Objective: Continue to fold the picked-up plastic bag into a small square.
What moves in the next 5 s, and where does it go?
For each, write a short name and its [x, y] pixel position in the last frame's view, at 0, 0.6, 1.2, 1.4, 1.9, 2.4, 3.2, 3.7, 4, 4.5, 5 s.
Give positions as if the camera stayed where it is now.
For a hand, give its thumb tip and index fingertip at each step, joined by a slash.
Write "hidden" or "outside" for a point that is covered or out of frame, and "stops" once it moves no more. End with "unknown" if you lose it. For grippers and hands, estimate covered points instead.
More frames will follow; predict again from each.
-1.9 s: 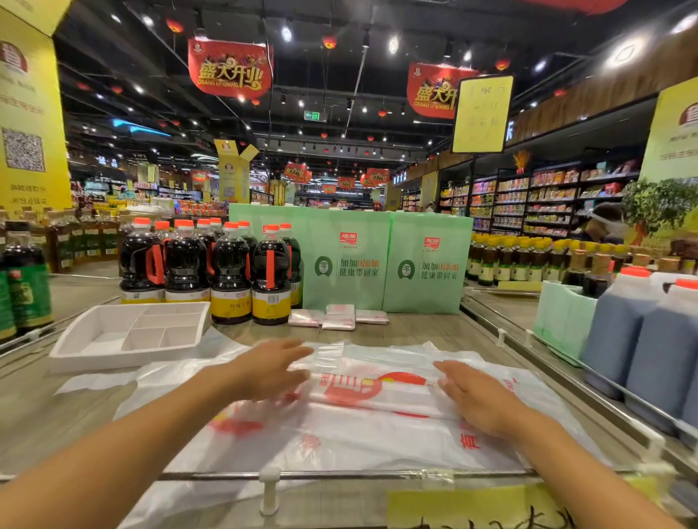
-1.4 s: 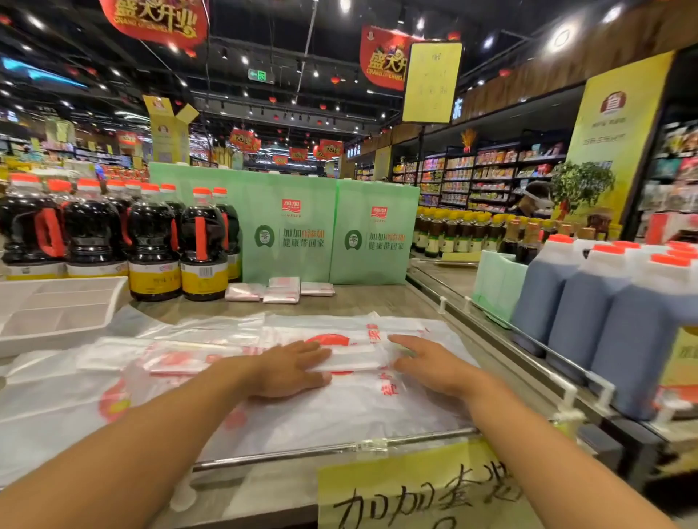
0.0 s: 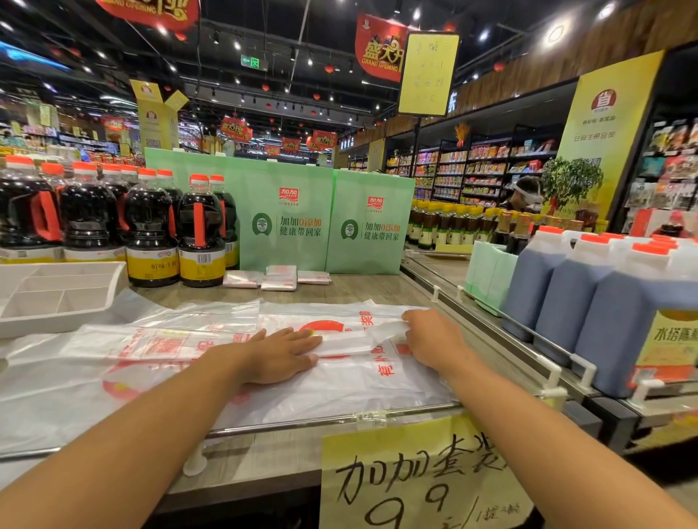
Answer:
folded white plastic bag with red print: [267, 345] [242, 342] [233, 342] [232, 343] [231, 341] [227, 341] [222, 341] [218, 340] [220, 340] [225, 337] [213, 338]
left hand: [316, 355]/[322, 334] [308, 340]/[316, 326] [307, 339]/[314, 316] [310, 348]/[320, 334] [307, 351]/[316, 334] [308, 351]/[316, 334] [308, 352]/[321, 337] [308, 353]/[321, 332] [307, 353]/[323, 339] [294, 357]/[307, 337] [285, 354]/[298, 333]
right hand: [408, 336]/[406, 332] [360, 305]/[358, 313] [347, 333]/[342, 326] [348, 334]/[344, 329] [358, 341]/[355, 335] [349, 345]/[341, 332] [337, 348]/[344, 345] [336, 350]/[330, 340] [344, 353]/[337, 334] [366, 345]/[355, 328] [354, 353]/[340, 328]

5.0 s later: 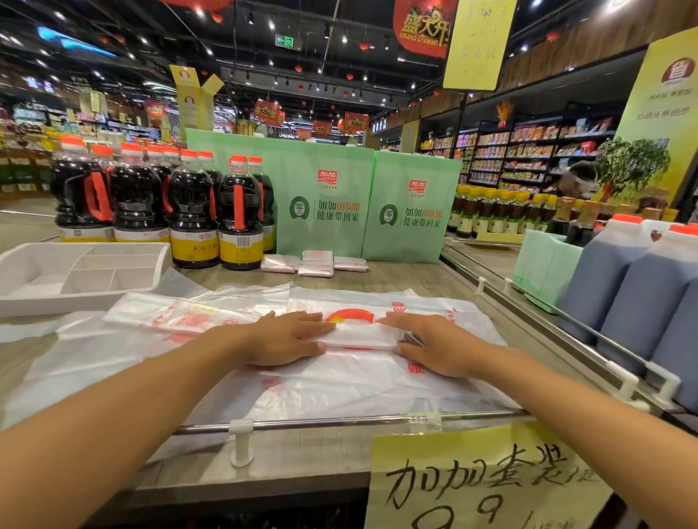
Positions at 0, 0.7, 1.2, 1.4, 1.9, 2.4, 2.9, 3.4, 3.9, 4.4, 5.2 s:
folded white plastic bag with red print: [253, 323] [303, 325] [342, 207] [363, 231] [342, 322] [342, 316] [346, 313] [347, 321] [348, 321] [357, 327] [354, 321]
left hand: [325, 343]/[337, 321] [292, 329]/[322, 313] [294, 179]/[342, 167] [337, 194]/[367, 178] [312, 315]/[346, 298] [312, 354]/[327, 333] [337, 362]/[342, 332] [340, 364]/[343, 333] [339, 375]/[343, 340] [344, 356]/[329, 366] [343, 349]/[328, 354]
right hand: [396, 346]/[381, 318] [389, 321]/[387, 326] [402, 260]/[398, 241] [390, 303]/[379, 293] [379, 383]/[385, 381] [342, 374]/[345, 365] [411, 395]/[363, 353] [386, 372]/[367, 361] [370, 358]/[366, 362] [374, 344]/[379, 367] [369, 341]/[381, 346]

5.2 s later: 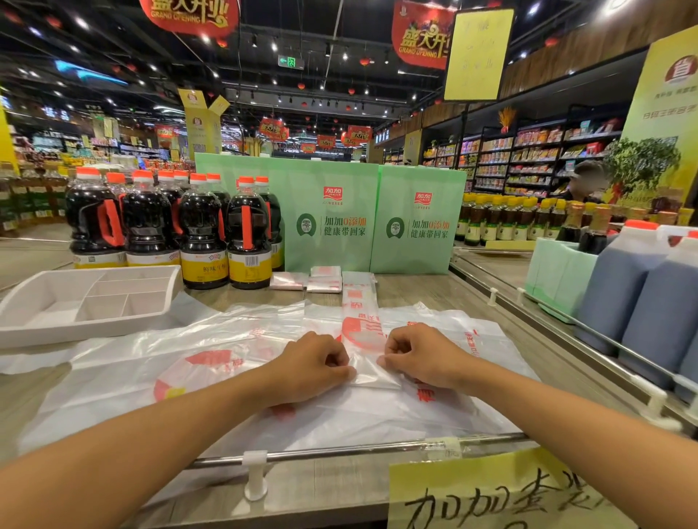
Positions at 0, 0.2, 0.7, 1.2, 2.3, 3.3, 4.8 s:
left hand: [355, 370]/[340, 375] [350, 379]/[340, 376] [353, 364]/[351, 345] [357, 392]/[356, 351] [353, 393]/[354, 370] [361, 367]/[359, 347] [362, 389]/[358, 355]
right hand: [381, 361]/[394, 366] [381, 360]/[381, 363] [386, 387]/[376, 381] [382, 400]/[369, 355] [396, 408]/[377, 380] [395, 358]/[409, 379] [394, 386]/[387, 351]

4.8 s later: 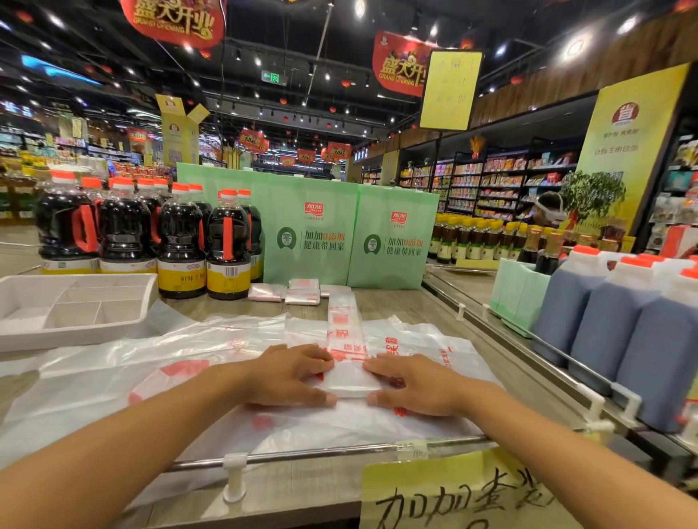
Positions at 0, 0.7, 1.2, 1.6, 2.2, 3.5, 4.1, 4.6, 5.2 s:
folded white plastic bag with red print: [348, 354] [356, 352] [343, 359] [339, 357] [342, 360] [351, 361] [345, 367] [345, 369] [346, 374]
left hand: [339, 396]/[335, 365] [334, 360]/[338, 322] [335, 368]/[337, 338] [332, 378]/[333, 353] [342, 390]/[333, 361] [331, 352]/[340, 332] [337, 370]/[334, 348] [337, 390]/[331, 354] [334, 401]/[333, 356]
right hand: [369, 394]/[363, 361] [367, 366]/[368, 316] [363, 380]/[356, 349] [361, 383]/[354, 359] [370, 388]/[358, 362] [369, 365]/[367, 320] [361, 377]/[357, 346] [364, 389]/[359, 358] [365, 404]/[362, 369]

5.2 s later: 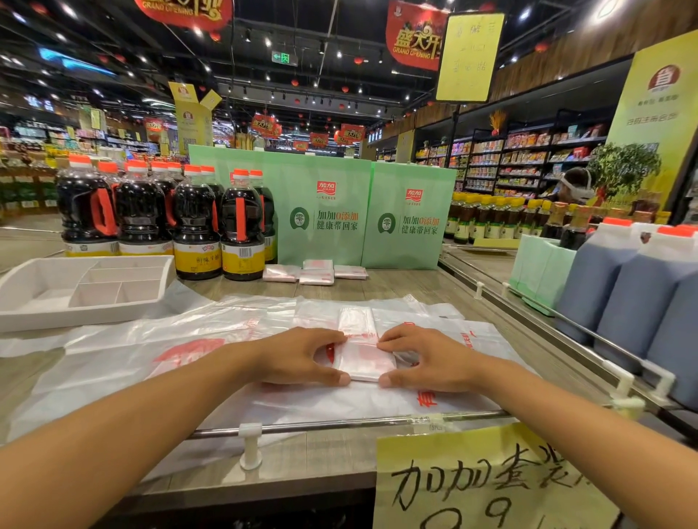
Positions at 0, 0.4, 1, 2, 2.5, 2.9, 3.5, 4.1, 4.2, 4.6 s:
folded white plastic bag with red print: [361, 351] [362, 353] [363, 351] [363, 346] [359, 345] [352, 346] [345, 347] stops
left hand: [349, 377]/[348, 333] [349, 380]/[348, 340] [351, 368]/[349, 347] [348, 348]/[342, 321] [343, 341]/[344, 315] [339, 346]/[333, 331] [333, 357]/[327, 326] stops
right hand: [380, 380]/[377, 347] [380, 382]/[374, 344] [378, 372]/[376, 341] [383, 342]/[374, 312] [373, 345]/[368, 315] [365, 344]/[356, 323] [359, 349]/[354, 326] [362, 351]/[360, 327] [364, 351]/[360, 327] [355, 359]/[350, 330]

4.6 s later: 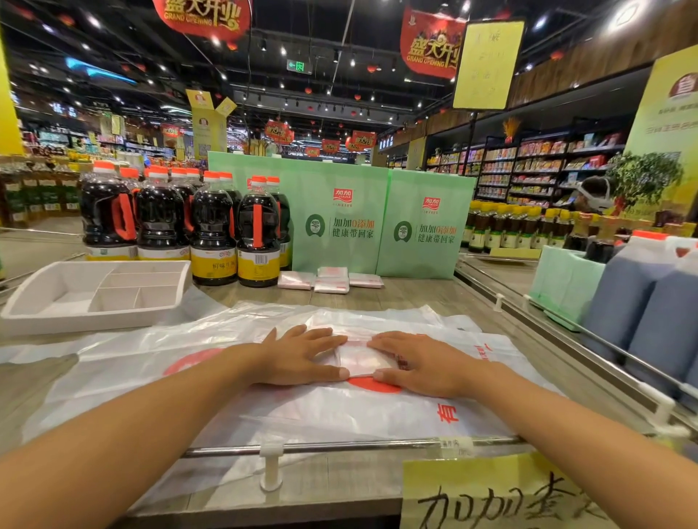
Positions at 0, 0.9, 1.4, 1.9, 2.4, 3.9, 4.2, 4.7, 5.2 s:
folded white plastic bag with red print: [363, 359] [371, 284] [364, 290] [363, 291] [360, 289] [372, 288] stops
large flat white plastic bag with red logo: [351, 405] [351, 405] [351, 405] [351, 405] [351, 405] [336, 374] [312, 364] [317, 376] [312, 373]
left hand: [348, 372]/[346, 336] [331, 374]/[337, 333] [336, 368]/[343, 326] [335, 371]/[342, 329] [333, 369]/[338, 331] [316, 387]/[304, 348] [293, 368]/[288, 336] [336, 363]/[325, 324] [276, 333]/[260, 310]
right hand: [375, 373]/[368, 341] [395, 285]/[387, 281] [377, 294]/[370, 291] [376, 296]/[365, 290] [364, 299]/[362, 284] [398, 384]/[403, 349] [381, 365]/[391, 333] [356, 355]/[365, 323] [408, 351]/[414, 323]

